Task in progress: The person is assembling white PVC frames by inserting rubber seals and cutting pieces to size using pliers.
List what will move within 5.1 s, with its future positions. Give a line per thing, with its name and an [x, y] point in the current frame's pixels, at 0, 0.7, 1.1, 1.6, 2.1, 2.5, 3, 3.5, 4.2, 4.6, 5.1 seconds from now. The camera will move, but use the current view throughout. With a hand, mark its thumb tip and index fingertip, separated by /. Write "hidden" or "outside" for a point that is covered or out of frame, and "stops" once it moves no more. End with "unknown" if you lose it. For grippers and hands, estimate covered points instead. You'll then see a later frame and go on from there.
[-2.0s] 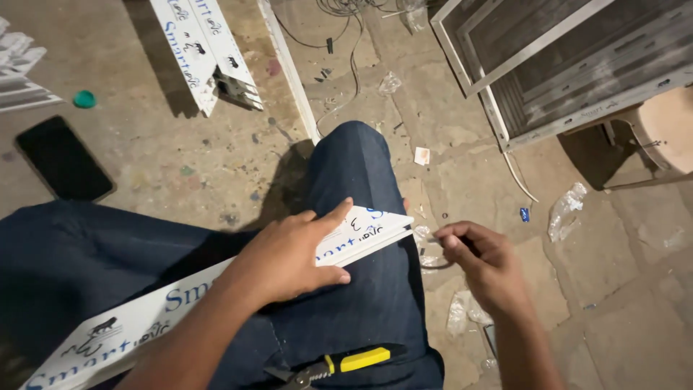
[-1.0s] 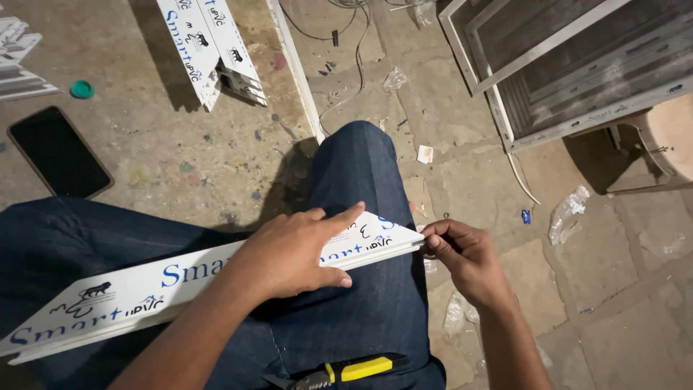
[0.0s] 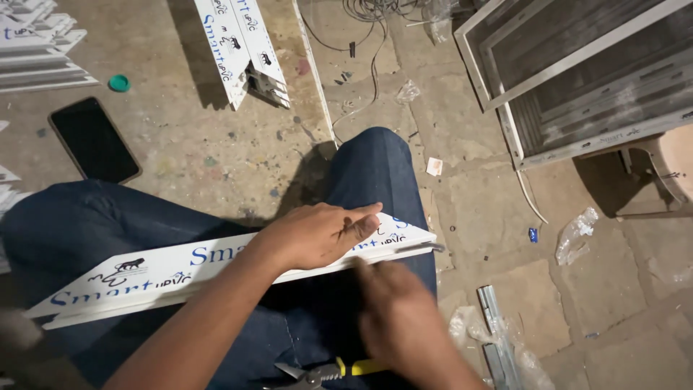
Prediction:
white mitred PVC profile: [230, 265] [243, 261] [244, 262] [256, 258] [258, 261] [260, 260] [266, 258] [232, 254] [241, 259] [230, 263] [255, 254]
yellow-handled pliers: [338, 370] [338, 370] [338, 370] [338, 370] [338, 370] [338, 370] [389, 375] [413, 349] [452, 305] [448, 324] [331, 367]
grey seal strip: [417, 249] [406, 256] [407, 256] [402, 259] [406, 267] [418, 263] [421, 262] [422, 241] [438, 246] [434, 243] [473, 243]
left hand: [380, 228]/[377, 208] [383, 220]/[377, 217] [387, 267]/[382, 209] [392, 270]/[386, 207] [392, 275]/[384, 210] [396, 278]/[387, 212] [400, 281]/[389, 213] [439, 231]/[414, 197] [436, 245]/[420, 239] [440, 240]/[422, 235] [447, 263]/[432, 259]
right hand: [390, 303]/[377, 255] [349, 329]/[329, 269] [352, 322]/[340, 270] [342, 327]/[333, 263] [341, 321]/[341, 270] [354, 346]/[356, 289] [419, 361]/[417, 340] unknown

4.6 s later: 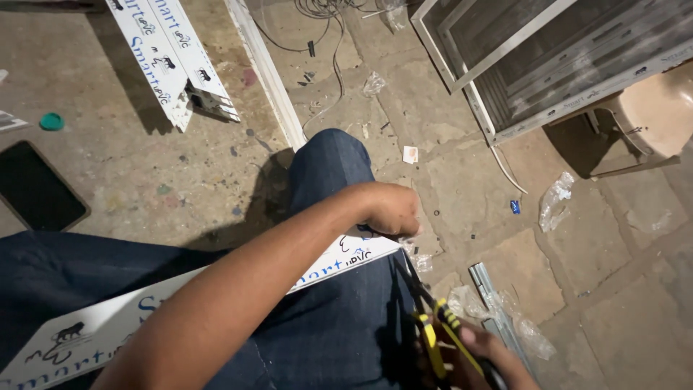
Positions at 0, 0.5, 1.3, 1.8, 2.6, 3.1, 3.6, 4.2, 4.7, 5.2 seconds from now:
white mitred PVC profile: [195, 300] [203, 298] [219, 307] [209, 301] [217, 295] [233, 242] [140, 295] [159, 303] [166, 303] [172, 310]
yellow-handled pliers: [435, 317] [315, 389] outside stops
grey seal strip: [407, 241] [432, 247] [234, 356] [248, 334] [333, 329] [327, 328] [407, 283] [391, 275] [393, 277] [384, 251]
left hand: [412, 237]/[394, 234] [409, 273]/[395, 269] [228, 367]/[209, 370] [238, 345]/[221, 346] [255, 355]/[237, 359] [239, 294]/[238, 242] [168, 269]/[188, 249] [181, 286]/[194, 264] [185, 291]/[194, 266] [195, 297]/[217, 252]
right hand: [447, 326]/[425, 323] [373, 387]/[352, 369] [340, 294]/[333, 282] [327, 293]/[308, 284] [295, 355]/[280, 335] [354, 336]/[349, 325] [429, 289]/[419, 281] [402, 279]/[396, 278] [395, 281]/[389, 282] [396, 274]/[396, 256]

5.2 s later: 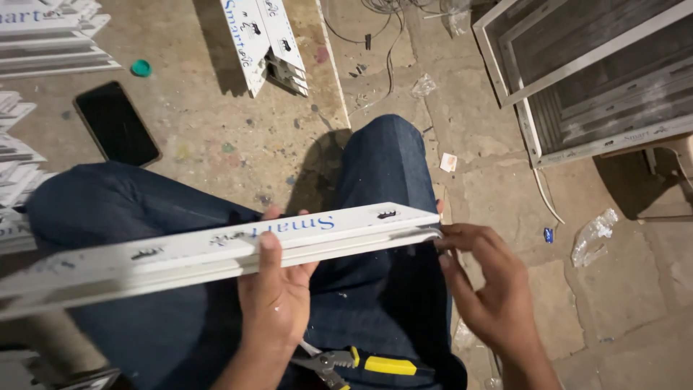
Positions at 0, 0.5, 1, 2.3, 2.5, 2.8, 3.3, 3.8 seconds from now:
white mitred PVC profile: [222, 256] [227, 254] [247, 247] [272, 242] [258, 249] [239, 254] stops
yellow-handled pliers: [349, 365] [349, 365] [349, 365] [380, 357] [413, 374] [486, 298] [452, 284] [452, 285]
grey seal strip: [431, 233] [426, 235] [415, 234] [407, 244] [417, 234] [432, 220] [434, 225] [437, 226]
left hand: [257, 239]/[274, 208] [295, 237]/[288, 215] [299, 234]/[297, 227] [309, 245]/[306, 235] [304, 256]/[317, 246] [404, 261]/[402, 240] [446, 225]/[437, 224] [450, 227]/[453, 214]
right hand: [441, 256]/[443, 239] [380, 293]/[364, 240] [386, 288]/[371, 234] [408, 343]/[403, 320] [436, 366]/[428, 344] [519, 323]/[477, 301] [479, 292]/[462, 288] [474, 296]/[458, 286]

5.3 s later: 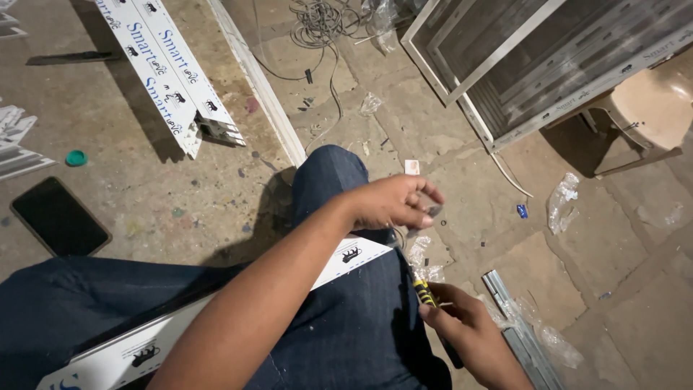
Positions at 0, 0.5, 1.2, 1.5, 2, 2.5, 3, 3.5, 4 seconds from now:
white mitred PVC profile: [211, 320] [211, 320] [192, 315] [194, 304] [226, 285] [197, 299] [200, 309] [202, 323] [194, 320]
yellow-handled pliers: [424, 295] [354, 382] [350, 387] stops
grey seal strip: [417, 219] [414, 197] [330, 207] [330, 208] [334, 215] [327, 217] [321, 223] [292, 254] [289, 202]
left hand: [427, 227]/[439, 205] [389, 208]/[404, 210] [313, 289]/[301, 233] [322, 275]/[306, 234] [323, 251]/[322, 246] [311, 252]/[320, 248] [321, 260]/[306, 254] [299, 317]/[286, 287] [191, 382]/[112, 383]
right hand: [426, 310]/[430, 290] [395, 380]/[378, 361] [424, 226]/[422, 225] [375, 271]/[371, 243] [320, 297]/[309, 268] [314, 301]/[304, 267] [321, 278]/[325, 234] [331, 274]/[316, 250] [290, 231]/[309, 220]

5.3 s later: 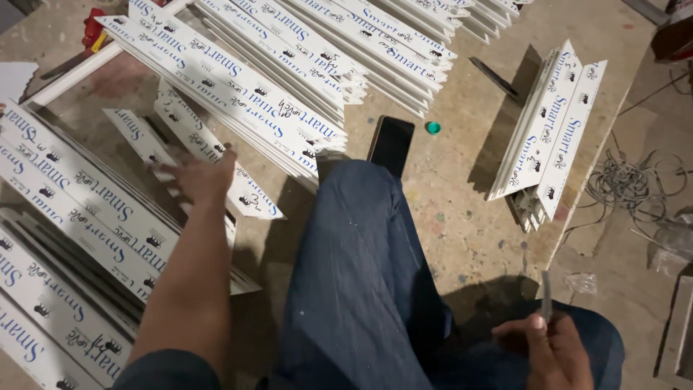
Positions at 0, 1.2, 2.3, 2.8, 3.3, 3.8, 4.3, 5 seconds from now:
white mitred PVC profile: [217, 152] [207, 155] [328, 220] stops
white mitred PVC profile: [538, 121] [538, 121] [514, 136] [477, 185] [513, 189] [507, 185] [473, 283] [461, 283]
grey seal strip: [547, 298] [509, 294] [528, 293] [549, 297] [597, 312] [602, 330] outside outside
left hand: [232, 155]/[171, 151] [217, 140]/[166, 149] [503, 177]/[485, 179] [455, 212]/[491, 187] [499, 203]/[519, 196] [488, 205]/[541, 180] [474, 327]/[540, 293] [465, 331]/[526, 293]
right hand: [538, 314]/[521, 324] [504, 311]/[500, 317] [516, 305]/[508, 316] [539, 315]/[532, 301] [583, 328]/[577, 322] [593, 346]/[589, 338] outside outside

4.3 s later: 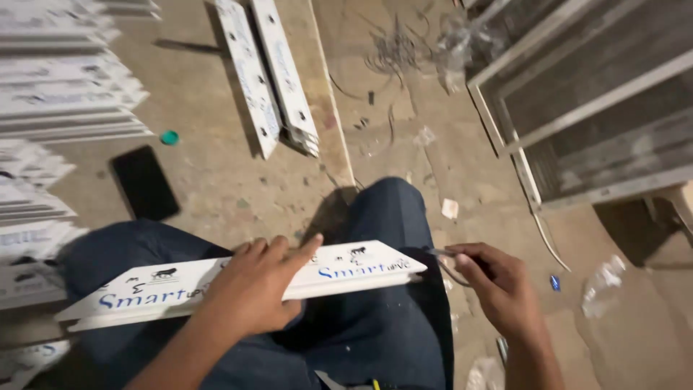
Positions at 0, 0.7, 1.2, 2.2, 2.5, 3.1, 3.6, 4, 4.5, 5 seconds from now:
white mitred PVC profile: [247, 282] [244, 288] [238, 290] [248, 305] [254, 304] [260, 301] [267, 302] [264, 302] [276, 297] [277, 294]
grey seal strip: [446, 260] [434, 274] [432, 274] [445, 267] [445, 270] [447, 263] [439, 262] [427, 269] [402, 275] [403, 276]
left hand: [293, 303]/[321, 230] [294, 311]/[316, 237] [290, 314]/[311, 242] [304, 316]/[324, 241] [308, 318]/[328, 243] [316, 318]/[331, 241] [321, 311]/[336, 239] [324, 312]/[338, 240] [323, 305]/[338, 241] [330, 307]/[338, 242]
right hand: [469, 255]/[460, 249] [436, 274]/[431, 275] [435, 273]/[429, 274] [446, 268]/[444, 267] [446, 268]/[440, 269] [450, 270]/[433, 249] [408, 307]/[401, 279] [410, 311]/[399, 277] [371, 333]/[359, 289] [401, 353]/[400, 315]

